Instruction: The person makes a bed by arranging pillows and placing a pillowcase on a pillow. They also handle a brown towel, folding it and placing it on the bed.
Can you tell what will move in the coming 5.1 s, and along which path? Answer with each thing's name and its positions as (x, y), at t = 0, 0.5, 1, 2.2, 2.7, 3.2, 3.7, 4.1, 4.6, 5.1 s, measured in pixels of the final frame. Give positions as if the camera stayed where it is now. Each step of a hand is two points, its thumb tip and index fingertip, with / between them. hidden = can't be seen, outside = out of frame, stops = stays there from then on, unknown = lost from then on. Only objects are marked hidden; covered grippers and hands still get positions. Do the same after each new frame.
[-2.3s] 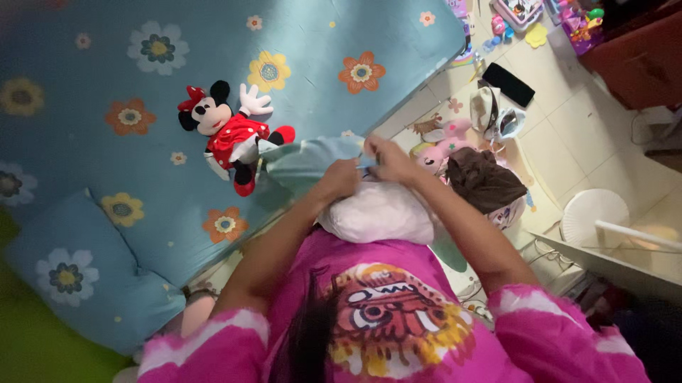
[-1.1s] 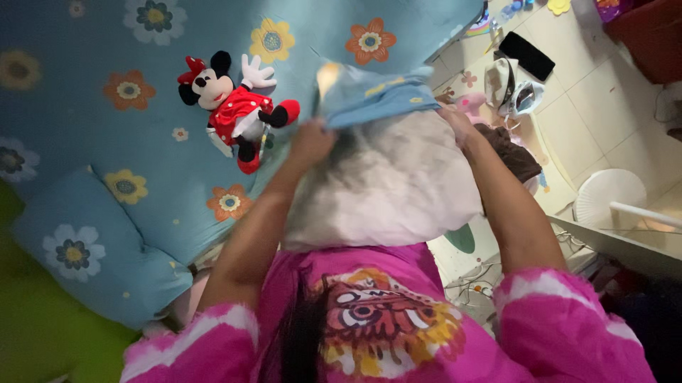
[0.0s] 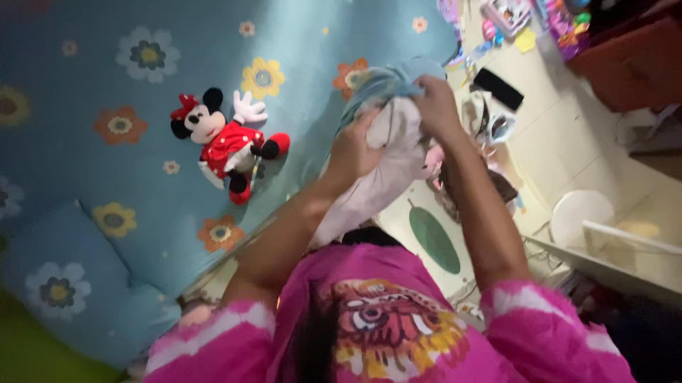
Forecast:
white pillow: (382, 176) (376, 167) (396, 153) (396, 72) (368, 140) (365, 183) (373, 148) (338, 94) (316, 80) (340, 56)
blue floral pillowcase: (384, 85) (406, 41) (403, 56) (272, 74) (296, 83) (306, 94) (332, 55) (303, 127) (307, 131) (343, 119)
left hand: (385, 140)/(380, 100) (395, 125)/(378, 78) (355, 121)/(353, 105) (361, 82)/(334, 43) (284, 94)/(278, 89) (366, 124)/(359, 119) (370, 124)/(348, 104) (255, 43)/(248, 40) (203, 35)/(194, 35) (219, 53)/(223, 69)
right hand: (412, 91)/(413, 88) (386, 97)/(402, 75) (459, 70)/(468, 64) (360, 132)/(354, 92) (369, 102)/(375, 89) (367, 110)/(368, 112) (372, 44)/(361, 45) (401, 88)/(409, 90) (423, 107)/(423, 109) (485, 30)/(471, 54)

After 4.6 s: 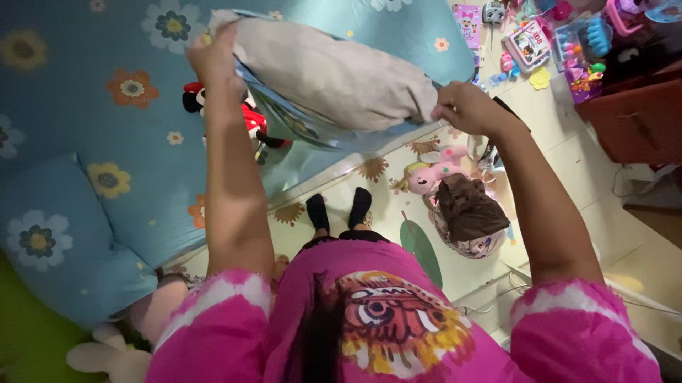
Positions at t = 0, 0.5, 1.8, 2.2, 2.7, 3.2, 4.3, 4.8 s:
white pillow: (336, 77) (361, 56) (325, 116) hidden hidden hidden hidden hidden
blue floral pillowcase: (320, 128) (356, 119) (365, 129) (374, 72) (350, 64) (343, 62) (344, 74) (347, 76)
left hand: (231, 24)/(221, 24) (244, 43)/(246, 60) (301, 92)/(286, 105) (268, 15)/(265, 12) (262, 79)/(252, 70) (308, 126)/(303, 124) (318, 116)/(308, 113) (320, 57)/(297, 47)
right hand: (437, 111)/(437, 113) (502, 42)/(487, 65) (439, 111)/(440, 107) (503, 34)/(505, 30) (393, 152)/(394, 154) (373, 137)/(372, 136) (368, 124)/(368, 124) (368, 122)/(370, 123)

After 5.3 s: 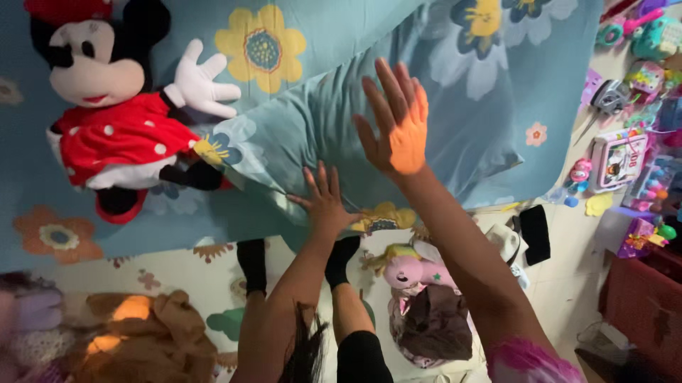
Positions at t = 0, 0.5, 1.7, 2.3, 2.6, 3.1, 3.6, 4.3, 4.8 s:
blue floral pillowcase: (373, 128) (367, 126) outside outside outside hidden hidden outside outside
left hand: (365, 213)/(329, 164) (294, 196)/(277, 197) outside/(140, 349) outside outside unknown
right hand: (370, 112)/(376, 89) (439, 164)/(427, 158) (213, 360)/(198, 332) outside outside unknown

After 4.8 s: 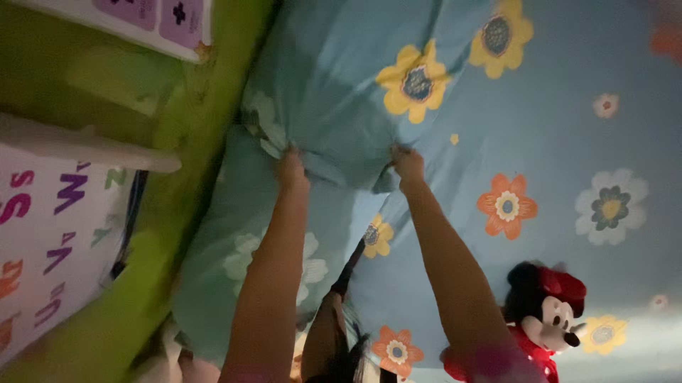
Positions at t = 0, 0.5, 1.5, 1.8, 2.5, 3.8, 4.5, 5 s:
blue pillow with white flower: (272, 250) (272, 250) (272, 227) (269, 221) (276, 201) (306, 369) stops
left hand: (292, 141)/(290, 148) (325, 150)/(321, 136) (247, 146)/(238, 157) (223, 140)/(214, 161) (264, 153)/(219, 142) outside outside outside
right hand: (395, 148)/(396, 148) (341, 176)/(343, 151) (355, 199)/(363, 207) (371, 184)/(374, 188) (362, 180)/(382, 156) outside outside outside

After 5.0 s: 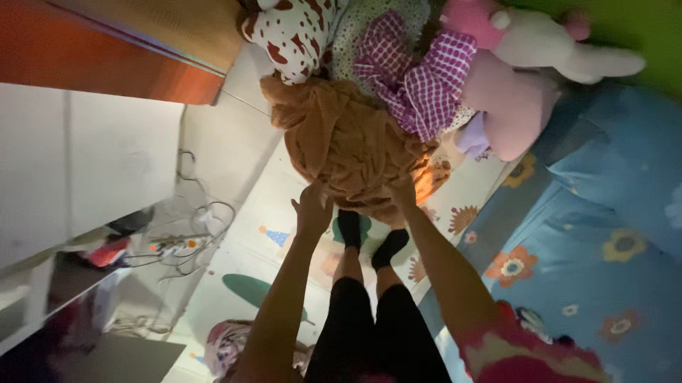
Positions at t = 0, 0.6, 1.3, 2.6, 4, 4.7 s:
brown towel: (352, 144) (357, 117) (387, 144) (559, 364) (525, 349) (540, 354)
left hand: (330, 199)/(319, 183) (323, 174)/(315, 166) (442, 193)/(445, 175) outside outside outside
right hand: (379, 178)/(392, 164) (353, 135)/(356, 132) (465, 223)/(443, 206) outside outside outside

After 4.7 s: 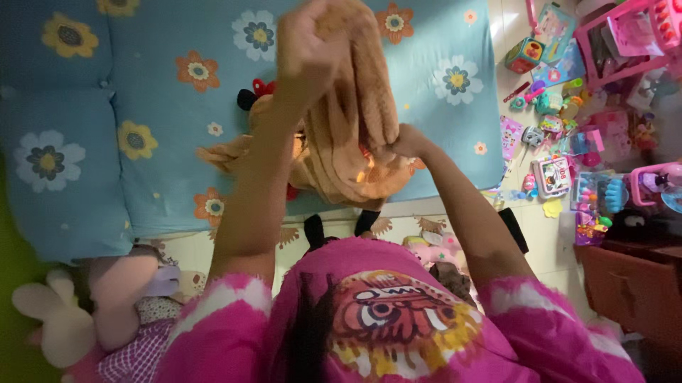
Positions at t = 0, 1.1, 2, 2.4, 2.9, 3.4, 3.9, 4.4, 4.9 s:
brown towel: (346, 122) (332, 112) (331, 132) (333, 111) (320, 130) (328, 119) (323, 122) (312, 125) (324, 129)
left hand: (357, 24)/(354, 14) (268, 12)/(265, 25) (372, 89)/(374, 85) (266, 37)/(265, 36) (359, 114)/(360, 116) (315, 60)/(319, 51) (272, 61)/(272, 65) (371, 149)/(357, 114) (352, 130)/(354, 126)
right hand: (386, 144)/(396, 135) (372, 128)/(374, 127) (375, 134)/(376, 121) (397, 115)/(395, 116) (365, 122)/(368, 122) (356, 138)/(365, 125) (378, 131)/(380, 131) (363, 130)/(362, 133) (386, 147)/(382, 132)

